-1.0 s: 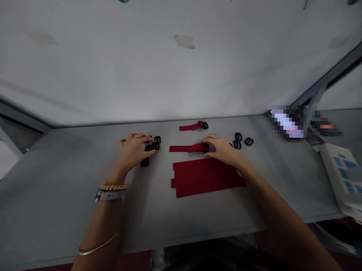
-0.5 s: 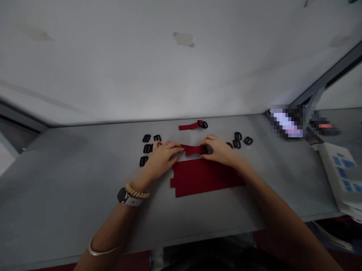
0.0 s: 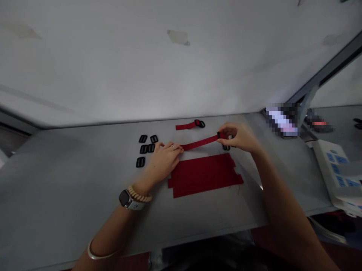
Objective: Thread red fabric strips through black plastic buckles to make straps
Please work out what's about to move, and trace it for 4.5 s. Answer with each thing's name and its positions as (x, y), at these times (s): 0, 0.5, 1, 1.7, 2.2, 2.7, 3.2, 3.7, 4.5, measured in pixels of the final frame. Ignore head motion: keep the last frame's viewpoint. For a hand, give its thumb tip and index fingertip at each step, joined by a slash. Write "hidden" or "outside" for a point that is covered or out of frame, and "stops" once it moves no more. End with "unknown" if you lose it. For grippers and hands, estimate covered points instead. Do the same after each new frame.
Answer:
red fabric strip: (197, 144) (198, 147) (202, 154) hidden hidden hidden hidden hidden hidden
red fabric strip: (188, 126) (188, 126) (188, 126) (187, 149) (189, 151) (184, 154) (202, 145) (173, 147) (185, 145)
black plastic buckle: (220, 135) (237, 122) hidden hidden hidden hidden hidden hidden hidden
black plastic buckle: (197, 123) (197, 123) (197, 123) (193, 146) (186, 151) (188, 155) (189, 156) (185, 146) hidden
black plastic buckle: (202, 124) (202, 124) (202, 124) hidden hidden hidden hidden (195, 148) (200, 144)
left hand: (177, 155)/(184, 153) (178, 155)/(184, 155) (194, 171)/(194, 160) (180, 148)/(183, 148) (183, 150)/(184, 155) (193, 160)/(188, 149) (194, 163)/(192, 151) (183, 149)/(181, 144) (162, 144)/(168, 136)
right hand: (217, 140)/(219, 135) (231, 127)/(233, 123) (221, 129)/(219, 121) (192, 152)/(189, 143) (185, 160)/(187, 151) (187, 152)/(191, 155) (203, 147)/(197, 148) (189, 154)/(186, 143) (195, 150)/(194, 142)

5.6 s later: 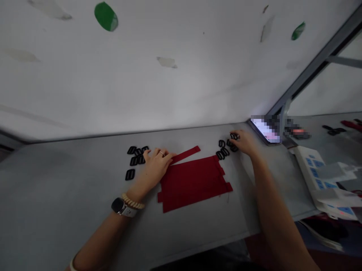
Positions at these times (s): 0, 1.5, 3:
red fabric strip: (179, 157) (186, 156) hidden
batch of red fabric strips: (193, 184) (191, 176) (188, 177)
left hand: (171, 158)/(176, 156) (154, 169)/(156, 157) (196, 188)/(180, 165)
right hand: (231, 139)/(230, 134) (218, 154)/(210, 146) (196, 173)/(196, 156)

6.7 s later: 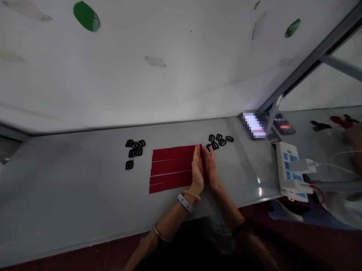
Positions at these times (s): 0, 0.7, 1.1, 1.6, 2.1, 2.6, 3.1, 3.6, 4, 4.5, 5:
batch of red fabric strips: (179, 168) (179, 168) (178, 167) (179, 168) (179, 169) (179, 161) (179, 158) (178, 155) stops
left hand: (197, 156)/(197, 146) (170, 173)/(170, 158) (174, 168)/(175, 153) (174, 168)/(173, 153) (173, 167)/(173, 153) (175, 159)/(173, 147) unknown
right hand: (214, 157)/(210, 146) (178, 170)/(180, 154) (177, 165)/(178, 151) (177, 165)/(179, 151) (175, 168)/(180, 152) unknown

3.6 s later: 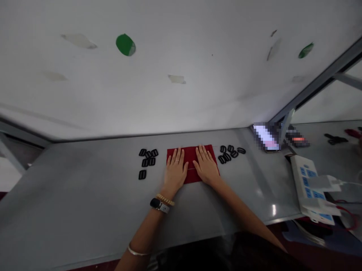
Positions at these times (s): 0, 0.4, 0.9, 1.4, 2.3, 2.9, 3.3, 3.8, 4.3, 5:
batch of red fabric strips: (191, 164) (191, 164) (191, 162) (191, 162) (194, 167) (192, 168) (191, 170) (191, 173) (194, 169) (194, 169)
black plastic buckle: (143, 175) (143, 175) (143, 175) (143, 175) (143, 175) (143, 175) (143, 175) (143, 175) (143, 175) (151, 176)
left hand: (186, 162)/(183, 150) (184, 162)/(180, 149) (185, 162)/(182, 150) (187, 163)/(187, 150) (184, 165)/(182, 152) (179, 167)/(174, 154) (176, 170)/(172, 156) (176, 173)/(172, 159) (165, 170)/(164, 159) (151, 180)/(151, 173)
right hand: (194, 160)/(196, 148) (195, 159)/(199, 147) (194, 159)/(197, 147) (190, 160)/(191, 149) (197, 162)/(202, 149) (203, 164)/(205, 151) (204, 166)/(206, 152) (205, 168)/(206, 154) (189, 187)/(185, 181) (185, 194)/(184, 189)

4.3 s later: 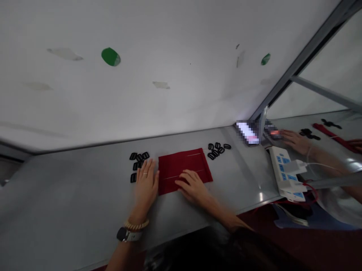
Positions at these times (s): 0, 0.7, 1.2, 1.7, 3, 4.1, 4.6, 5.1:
black plastic buckle: (134, 178) (143, 180) (145, 184) (144, 184) (175, 189) hidden hidden (171, 194)
left hand: (156, 172)/(155, 161) (142, 183)/(143, 177) (146, 185)/(144, 180) (146, 186)/(145, 179) (177, 193)/(172, 179) (176, 194)/(176, 179) (171, 198)/(172, 183) (174, 198)/(165, 180)
right hand: (180, 186)/(176, 181) (177, 192)/(175, 188) (178, 189)/(175, 184) (179, 187)/(176, 183) (174, 186)/(175, 184) (178, 188)/(172, 186) (165, 196)/(168, 173) (171, 202)/(167, 185)

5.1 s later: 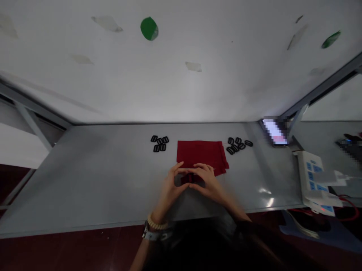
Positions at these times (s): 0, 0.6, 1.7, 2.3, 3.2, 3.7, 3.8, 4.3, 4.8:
red fabric strip: (198, 175) (195, 182) (190, 182) (187, 181) (189, 183) (189, 176) (189, 177) (192, 180) (189, 182)
black plastic buckle: (189, 178) (185, 185) (179, 182) (179, 182) (179, 182) (182, 177) (182, 178) (183, 180) hidden
black plastic buckle: (230, 151) (230, 151) (230, 151) (231, 151) (232, 172) (222, 170) (223, 170) (217, 179) (214, 175)
left hand: (190, 182)/(183, 163) (185, 179)/(182, 170) (169, 177)/(170, 173) (208, 183)/(213, 176) (212, 181)/(214, 179) (212, 171)/(213, 172) (213, 171)/(213, 173) (216, 174)/(215, 179) (213, 175)/(211, 181)
right hand: (188, 185)/(185, 168) (185, 190)/(184, 182) (193, 186)/(190, 174) (233, 156)/(230, 151) (231, 176)/(232, 170) (222, 175)/(223, 168) (223, 174)/(224, 167) (218, 179)/(217, 174) (214, 171)/(213, 171)

